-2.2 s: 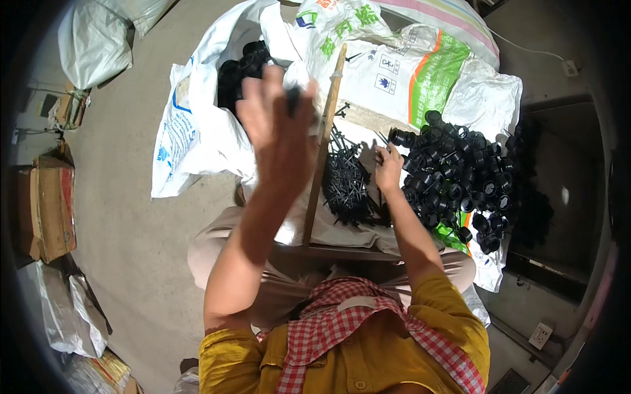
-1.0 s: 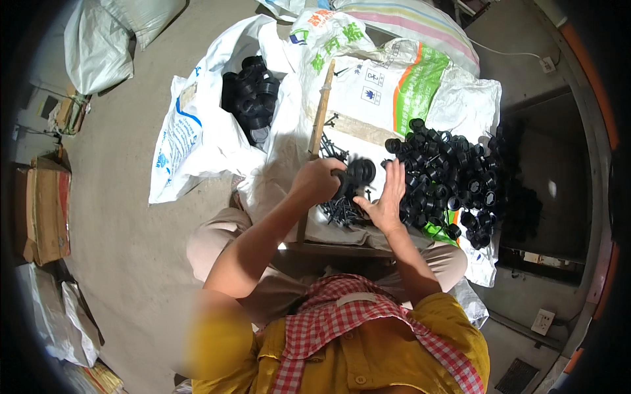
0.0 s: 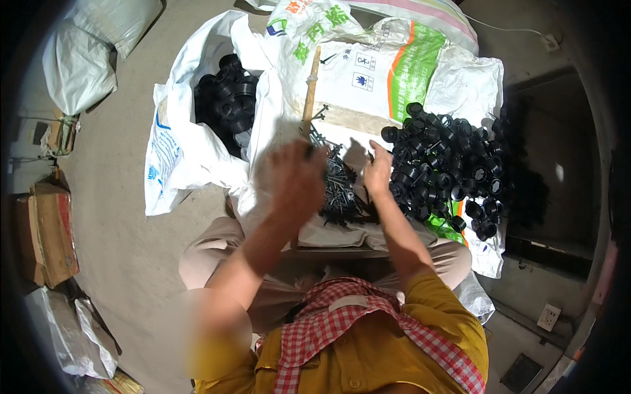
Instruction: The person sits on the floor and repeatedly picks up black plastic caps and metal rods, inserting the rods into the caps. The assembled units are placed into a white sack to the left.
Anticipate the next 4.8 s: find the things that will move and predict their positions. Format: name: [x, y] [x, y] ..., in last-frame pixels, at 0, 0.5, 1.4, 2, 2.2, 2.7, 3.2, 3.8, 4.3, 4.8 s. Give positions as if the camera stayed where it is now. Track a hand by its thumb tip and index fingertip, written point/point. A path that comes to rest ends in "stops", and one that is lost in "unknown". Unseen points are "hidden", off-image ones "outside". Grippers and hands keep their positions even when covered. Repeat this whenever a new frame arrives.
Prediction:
black plastic cap: hidden [330, 172] [308, 160] [277, 128] hidden hidden hidden hidden hidden hidden
black plastic cap: hidden [358, 163] [383, 257] hidden hidden hidden hidden hidden hidden hidden
black plastic cap: hidden hidden hidden hidden hidden [339, 185] [362, 229] [327, 175] hidden hidden
black plastic cap: hidden hidden hidden hidden hidden [376, 176] [384, 256] hidden hidden hidden
black plastic cap: hidden hidden hidden hidden hidden hidden hidden [398, 208] [398, 208] [341, 195]
bunch of thin black rods: [372, 158] [379, 170] [399, 213] hidden hidden hidden [385, 211] [372, 175] hidden hidden
left hand: [312, 175]/[326, 147] [340, 173]/[321, 153] [323, 169]/[330, 153] [287, 123]/[282, 94] [313, 156]/[301, 102] [350, 195]/[344, 179] [355, 224]/[366, 216] [334, 200]/[342, 174] [327, 171]/[319, 127] [347, 199]/[339, 188]
right hand: [372, 160]/[369, 142] [370, 179]/[368, 165] [398, 225]/[384, 231] [397, 161]/[401, 162] [395, 192]/[397, 187] [363, 198]/[355, 188] [383, 237]/[362, 228] [365, 171]/[367, 168] [396, 186]/[403, 184] [354, 208]/[362, 197]

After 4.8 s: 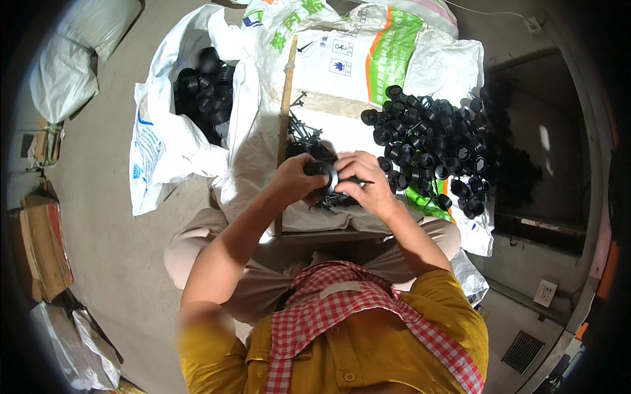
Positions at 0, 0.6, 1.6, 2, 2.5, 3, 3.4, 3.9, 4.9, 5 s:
black plastic cap: [320, 175] [328, 177] [262, 121] hidden hidden hidden hidden hidden hidden hidden
black plastic cap: hidden hidden [369, 162] [318, 169] [319, 174] [321, 179] hidden hidden hidden hidden
black plastic cap: hidden hidden [368, 187] [331, 147] [351, 221] [334, 191] hidden hidden hidden hidden
black plastic cap: hidden hidden hidden [364, 150] [364, 150] [364, 150] [367, 146] [324, 163] [318, 175] [322, 174]
black plastic cap: hidden hidden hidden hidden [361, 170] [348, 158] [337, 148] [325, 138] [328, 192] [334, 193]
bunch of thin black rods: hidden hidden hidden [343, 165] [349, 203] [364, 176] [358, 182] [351, 188] [353, 157] [350, 151]
left hand: [327, 180]/[319, 169] [323, 165]/[329, 149] [317, 175]/[312, 131] [314, 177]/[314, 149] [327, 207]/[333, 199] [328, 193]/[329, 169] [276, 124]/[276, 100] [334, 168]/[322, 150] [322, 170]/[325, 151] [324, 185]/[321, 162]
right hand: [334, 187]/[342, 176] [363, 159]/[353, 163] [369, 171]/[372, 167] [337, 178]/[348, 147] [337, 217]/[334, 218] [347, 163]/[334, 142] [355, 151]/[355, 139] [337, 173]/[334, 160] [343, 150]/[333, 145] [329, 150]/[323, 142]

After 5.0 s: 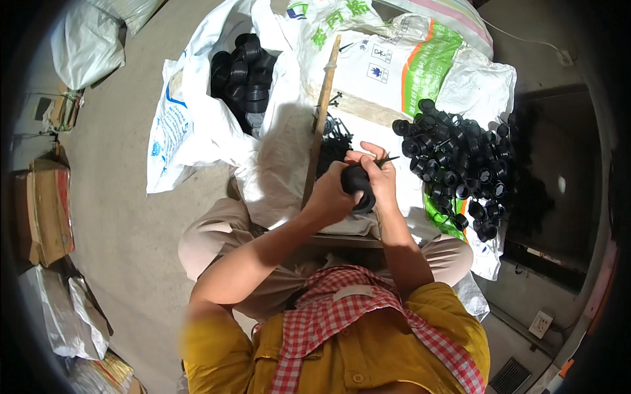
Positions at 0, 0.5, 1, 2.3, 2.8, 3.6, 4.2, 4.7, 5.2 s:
white woven sack with blue print: [217, 104] [217, 104] [217, 104] [217, 104] [217, 104] [217, 104] [217, 104] [217, 104] [223, 76]
pile of black plastic caps: [456, 160] [456, 160] [456, 160] [456, 160] [451, 160] [446, 165] [418, 155] [442, 156] [441, 158]
left hand: [357, 192]/[357, 168] [282, 125]/[250, 82] [267, 130]/[236, 91] [283, 73]/[233, 34] [354, 241]/[361, 220] [344, 246]/[347, 227] [352, 248]/[358, 225] [317, 168]/[330, 131] [257, 143]/[259, 141]
right hand: [364, 156]/[359, 147] [333, 145]/[328, 138] [303, 125]/[301, 110] [369, 143]/[382, 136] [487, 165]/[495, 161] [498, 144]/[510, 144] [406, 157]/[415, 153] [460, 209]/[473, 208] [435, 181]/[438, 171]

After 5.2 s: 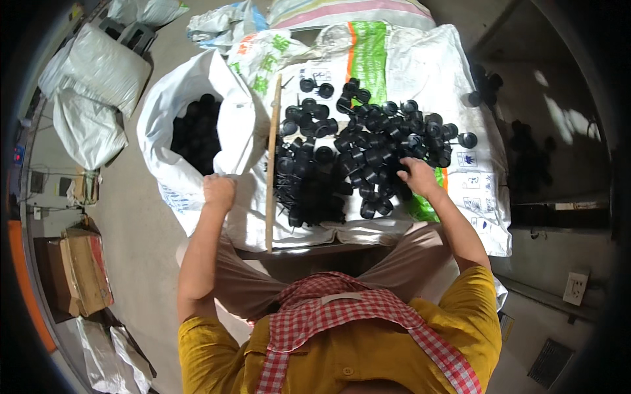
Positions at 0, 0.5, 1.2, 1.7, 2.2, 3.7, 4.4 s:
pile of black plastic caps: [386, 148] [364, 146] stops
black plastic cap: hidden [307, 168] [319, 211] [316, 221] [304, 180] hidden hidden
black plastic cap: hidden hidden [306, 178] [314, 182] [323, 187] hidden hidden
left hand: [227, 187]/[231, 185] [271, 171]/[266, 155] [313, 208]/[316, 211] [313, 238]/[315, 226] [299, 173]/[315, 161] [292, 201]/[291, 193] [272, 165]/[275, 141]
right hand: [398, 172]/[401, 162] [308, 179]/[315, 160] [333, 218]/[344, 187] [318, 229]/[323, 223] [329, 153]/[328, 165] [312, 219]/[320, 230] [327, 142]/[320, 126]

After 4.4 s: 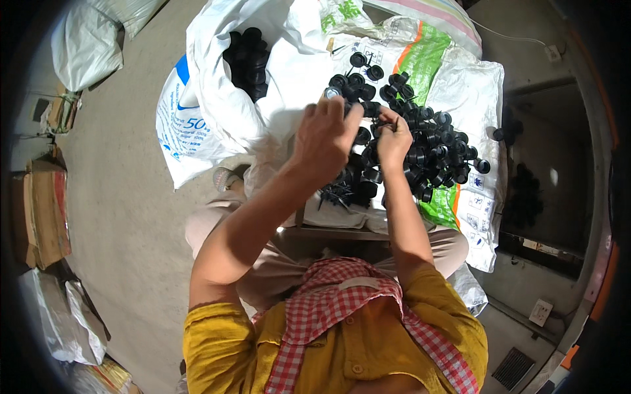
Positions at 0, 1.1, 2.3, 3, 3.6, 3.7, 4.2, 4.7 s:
black plastic cap: hidden hidden hidden [355, 176] [363, 141] [368, 161] hidden hidden
bunch of thin black rods: [387, 124] [385, 166] hidden [386, 192] [401, 147] [404, 139] [359, 165] [404, 189]
left hand: [341, 134]/[354, 110] [353, 156]/[354, 146] [353, 142]/[342, 111] [352, 170]/[360, 152] [373, 152]/[369, 140] [378, 176]/[374, 151] [334, 109]/[319, 66] [350, 166]/[356, 162]
right hand: [384, 127]/[383, 109] [374, 171]/[381, 162] [343, 183]/[347, 171] [379, 188]/[380, 180] [422, 138]/[409, 143] [383, 131]/[375, 131] [358, 170]/[365, 161] [384, 184]/[398, 164]

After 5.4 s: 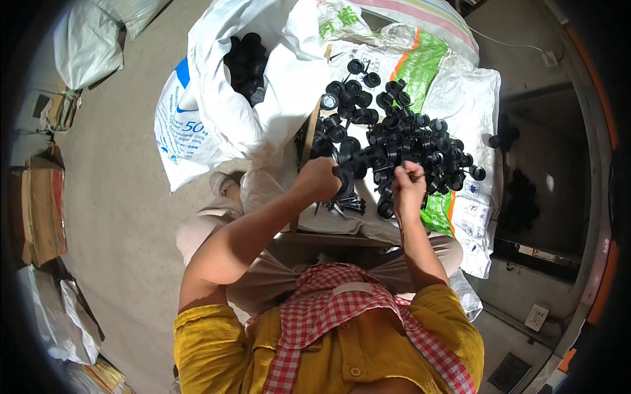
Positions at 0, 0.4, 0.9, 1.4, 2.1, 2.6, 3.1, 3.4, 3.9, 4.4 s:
black plastic cap: [341, 182] [342, 205] [362, 184] hidden hidden hidden hidden hidden hidden hidden
black plastic cap: hidden hidden hidden hidden [340, 156] [350, 208] [334, 185] hidden hidden hidden
bunch of thin black rods: [377, 200] [365, 203] hidden hidden [368, 169] hidden hidden hidden hidden hidden
left hand: [337, 182]/[336, 172] [337, 201]/[338, 196] [363, 188]/[369, 174] [338, 154]/[346, 133] [344, 160]/[331, 135] [348, 200]/[359, 198] [336, 193]/[348, 167] [286, 113]/[291, 63] [319, 132]/[314, 101] [328, 148]/[323, 128]
right hand: [398, 168]/[404, 165] [357, 209]/[350, 198] [397, 174]/[383, 176] [362, 153]/[363, 141] [358, 169]/[371, 154] [364, 220]/[354, 221] [338, 159]/[341, 150] [332, 164]/[351, 134] [343, 157]/[347, 150] [335, 163]/[360, 150]

